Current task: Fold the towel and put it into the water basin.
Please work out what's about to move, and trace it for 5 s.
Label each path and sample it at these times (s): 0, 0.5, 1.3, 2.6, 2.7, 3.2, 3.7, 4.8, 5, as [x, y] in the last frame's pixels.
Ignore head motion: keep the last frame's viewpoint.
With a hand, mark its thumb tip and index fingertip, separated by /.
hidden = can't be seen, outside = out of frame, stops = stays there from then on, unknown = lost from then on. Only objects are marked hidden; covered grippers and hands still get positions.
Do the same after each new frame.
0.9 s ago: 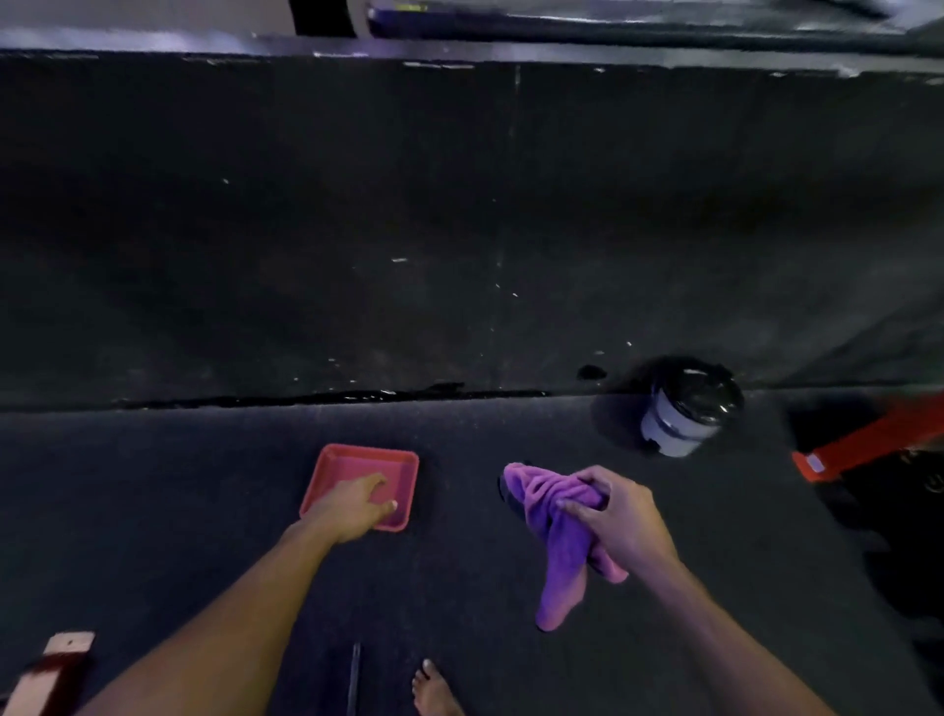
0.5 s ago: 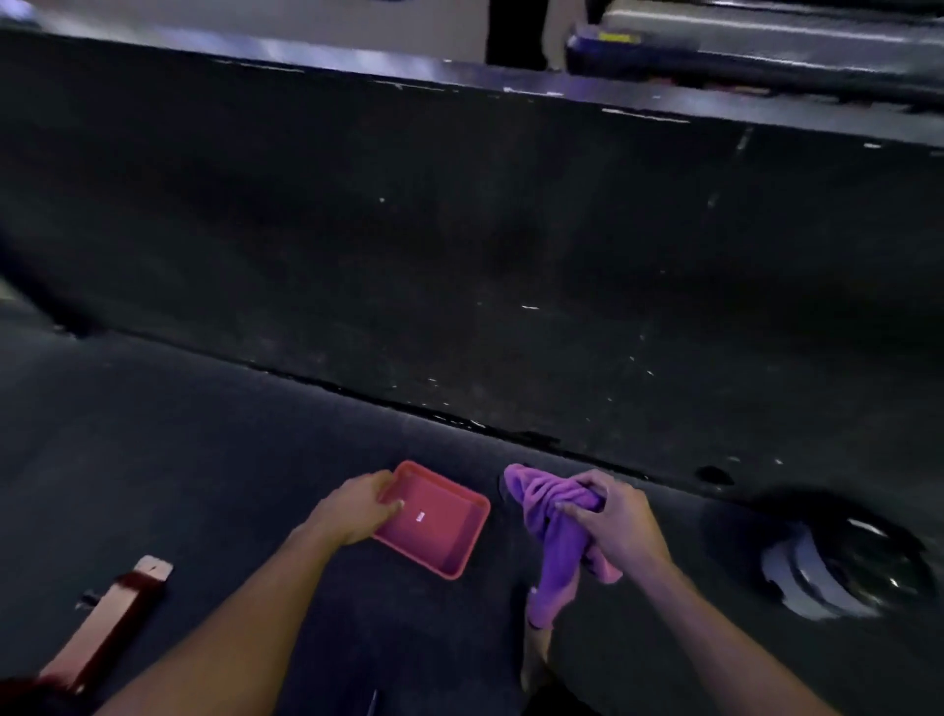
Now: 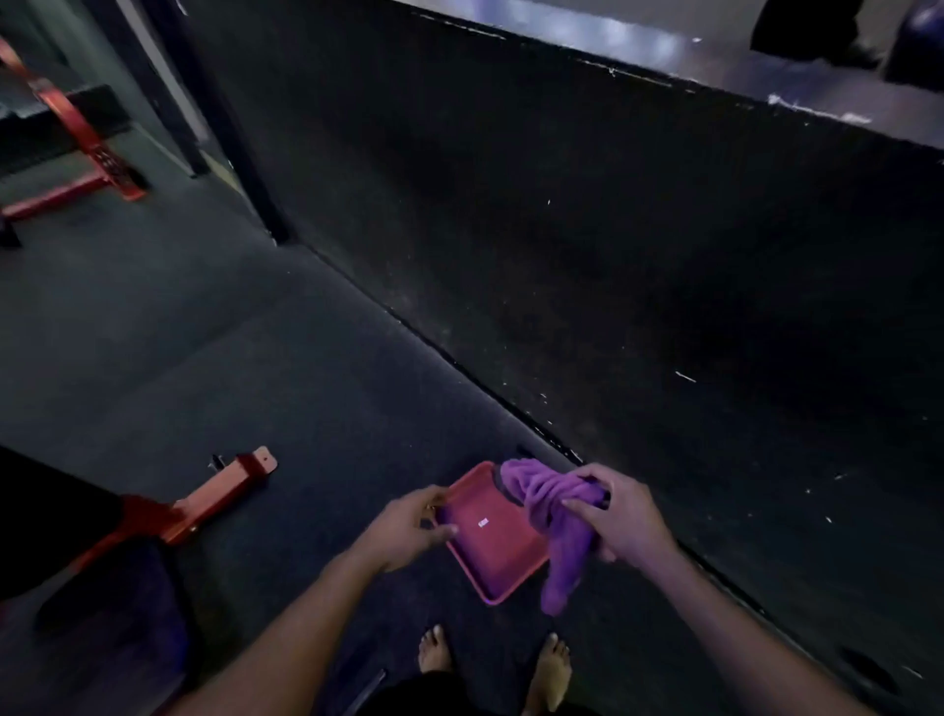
purple towel: [561, 520] [516, 469] [430, 472] [469, 479] [477, 473] [479, 505] [503, 494] [496, 460] [496, 467]
left hand: [454, 531]/[453, 496] [480, 451]/[478, 448] [438, 408]/[430, 416] [464, 436]/[475, 400] [455, 442]/[470, 408] [434, 493]/[457, 421] [493, 465]/[492, 417] [461, 453]/[448, 448] [452, 480]/[444, 463]
right hand: [567, 509]/[567, 491] [531, 463]/[528, 433] [444, 432]/[454, 410] [536, 450]/[513, 451] [531, 458]/[530, 447] [502, 508]/[527, 469] [532, 438]/[539, 475] [556, 429]/[550, 448] [560, 438]/[548, 459]

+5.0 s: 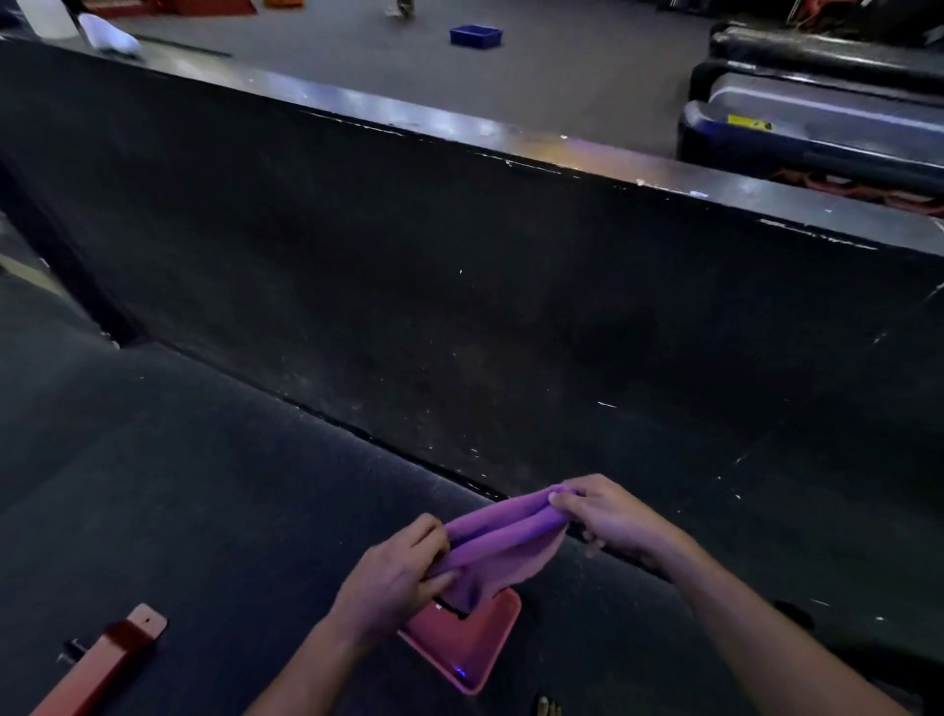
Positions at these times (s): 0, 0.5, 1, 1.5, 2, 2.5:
purple towel: [499, 543] [513, 536] [469, 528] [466, 560] [483, 571] [453, 597]
left hand: [456, 573]/[442, 556] [458, 535]/[437, 542] [432, 503]/[427, 500] [450, 576]/[435, 517] [466, 584]/[460, 572] [441, 619]/[436, 615]
right hand: [552, 494]/[546, 519] [570, 497]/[565, 503] [526, 531]/[526, 507] [465, 541]/[465, 539] [522, 557]/[499, 554] [467, 571]/[468, 578]

